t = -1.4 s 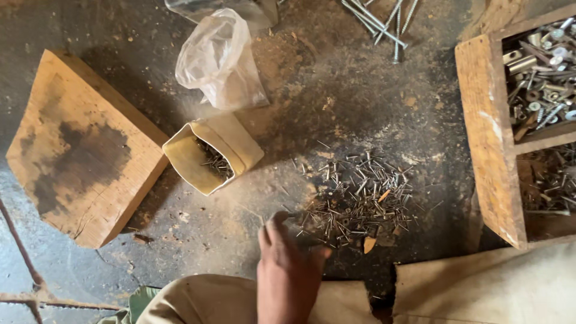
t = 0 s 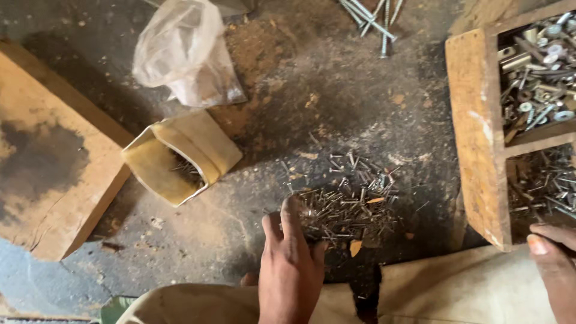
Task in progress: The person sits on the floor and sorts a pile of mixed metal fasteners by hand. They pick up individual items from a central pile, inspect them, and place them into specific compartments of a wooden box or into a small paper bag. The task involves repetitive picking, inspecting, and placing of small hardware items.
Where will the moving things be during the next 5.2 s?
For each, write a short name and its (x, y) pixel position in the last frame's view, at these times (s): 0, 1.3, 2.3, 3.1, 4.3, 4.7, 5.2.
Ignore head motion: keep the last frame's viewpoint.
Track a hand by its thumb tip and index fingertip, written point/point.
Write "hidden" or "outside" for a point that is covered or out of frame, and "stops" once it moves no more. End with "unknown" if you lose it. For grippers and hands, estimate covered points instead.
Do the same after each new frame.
orange wood chip: (356, 247) (356, 247) (407, 250) hidden hidden hidden hidden
thin orange wood sliver: (376, 200) (376, 200) (376, 200) (376, 200) hidden (409, 186) (423, 190)
left hand: (323, 247)/(287, 194) (293, 219)/(292, 212) (294, 218)/(292, 215) (311, 226)/(309, 221) (277, 200)/(284, 198) (280, 199)/(280, 198) (279, 156)/(272, 151)
right hand: (532, 244)/(534, 238) (388, 222)/(393, 203) (409, 248)/(399, 225) (406, 228)/(405, 219) (376, 180)/(370, 172) (378, 191)/(377, 185) (433, 197)/(422, 190)

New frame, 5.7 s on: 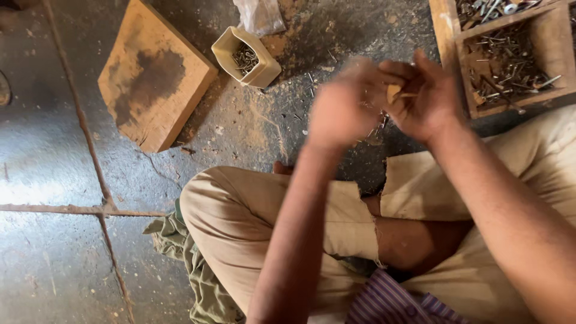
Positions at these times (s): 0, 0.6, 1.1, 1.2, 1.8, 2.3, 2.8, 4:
small bunch of nails: hidden hidden hidden hidden hidden hidden (407, 77) (378, 90)
left hand: (371, 91)/(374, 80) (176, 259)/(164, 252) (296, 111)/(303, 100) (315, 84)/(320, 80) (324, 83)/(321, 81) (314, 89)/(324, 92) (339, 82)/(335, 77) (323, 101)/(320, 101)
right hand: (417, 55)/(387, 70) (266, 131)/(260, 133) (352, 77)/(352, 66) (346, 69)/(342, 62) (369, 82)/(370, 71) (374, 95)/(370, 79) (386, 89)/(386, 71) (379, 78)/(371, 73)

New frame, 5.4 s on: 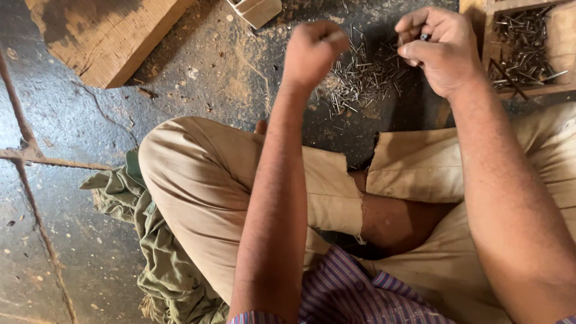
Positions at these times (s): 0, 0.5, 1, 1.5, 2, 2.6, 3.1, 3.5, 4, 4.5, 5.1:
handful of small nails: hidden hidden (303, 65) hidden hidden hidden hidden (286, 39) hidden hidden hidden
small bunch of nails: (423, 38) (418, 48) (405, 42) (391, 36) hidden hidden (410, 35) (385, 45) (378, 50) (390, 46) hidden
left hand: (337, 39)/(341, 41) (336, 36)/(336, 35) (307, 36)/(310, 49) (312, 62)/(316, 57) (303, 46)/(305, 57) (317, 52)/(317, 56) (316, 69)/(311, 69) (280, 33)/(291, 38) (323, 62)/(320, 62) (302, 35)/(302, 47) (321, 51)/(320, 60)
right hand: (400, 52)/(399, 31) (418, 45)/(401, 38) (399, 45)/(396, 40) (367, 41)/(364, 29) (371, 54)/(368, 39) (366, 54)/(367, 40) (387, 46)/(386, 32) (358, 52)/(364, 42) (361, 58)/(360, 49) (376, 16)/(371, 20) (333, 46)/(337, 35)

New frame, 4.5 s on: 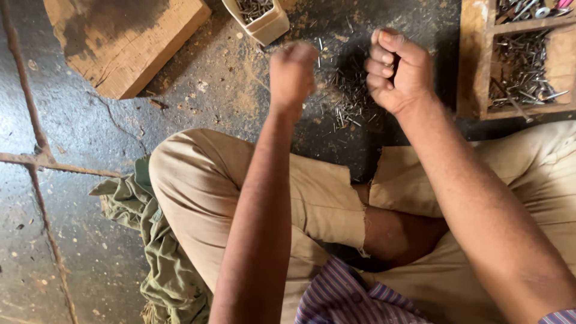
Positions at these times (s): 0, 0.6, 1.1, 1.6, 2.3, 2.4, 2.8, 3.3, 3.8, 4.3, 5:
handful of small nails: hidden hidden hidden hidden hidden (324, 82) (329, 75) (336, 66) (337, 63) (338, 61) hidden
small bunch of nails: (394, 65) hidden hidden (362, 66) hidden hidden hidden (455, 63) (432, 77) (414, 88) (431, 82)
left hand: (310, 52)/(309, 64) (327, 68)/(326, 75) (330, 76)/(328, 80) (323, 50)/(330, 62) (328, 74)/(324, 85) (325, 61)/(329, 76) (348, 65)/(344, 66) (337, 42)/(342, 57) (367, 72)/(362, 77) (330, 35)/(342, 45) (368, 92)/(367, 86)
right hand: (381, 37)/(376, 40) (339, 63)/(343, 52) (360, 59)/(358, 52) (344, 74)/(348, 58) (357, 68)/(356, 55) (369, 50)/(366, 49) (437, 19)/(433, 37) (442, 34)/(437, 35) (411, 65)/(412, 57) (401, 69)/(398, 61) (386, 86)/(381, 74)

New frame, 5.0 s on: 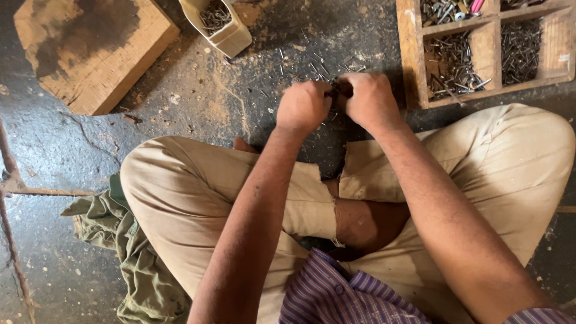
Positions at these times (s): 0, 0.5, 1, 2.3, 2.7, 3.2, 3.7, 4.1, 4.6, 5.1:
handful of small nails: hidden hidden (304, 83) (321, 90) (333, 86) (348, 90) (317, 97) (190, 7) hidden hidden
small bunch of nails: (381, 84) (391, 79) hidden (394, 73) (403, 67) (352, 86) hidden hidden hidden hidden
left hand: (329, 98)/(328, 92) (318, 77)/(323, 77) (295, 62)/(309, 75) (330, 95)/(327, 89) (312, 73)/(332, 77) (318, 65)/(339, 64) (289, 57)/(307, 80) outside outside (211, 11)/outside
right hand: (345, 91)/(339, 80) (379, 67)/(371, 57) (350, 79)/(351, 72) (399, 58)/(389, 50) (424, 33)/(403, 49) (369, 66)/(348, 64) (473, 78)/(431, 75) (462, 98)/(438, 99) (458, 89)/(433, 85) (428, 84)/(421, 86)

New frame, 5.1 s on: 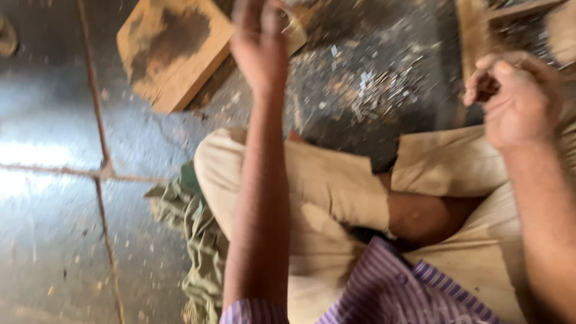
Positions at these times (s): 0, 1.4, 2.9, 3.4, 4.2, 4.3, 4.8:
few small nails: hidden (397, 87) (430, 95) (417, 99) (398, 105) (403, 104) (435, 99)
left hand: (276, 11)/(280, 2) (336, 105)/(330, 105) (332, 121)/(332, 117) (323, 132)/(316, 131) (329, 118)/(321, 115) (332, 108)/(325, 107) (345, 107)/(341, 113)
right hand: (492, 75)/(483, 77) (405, 91)/(401, 70) (430, 78)/(418, 73) (361, 129)/(360, 116) (382, 116)/(380, 106) (412, 98)/(404, 90) (435, 81)/(419, 78)

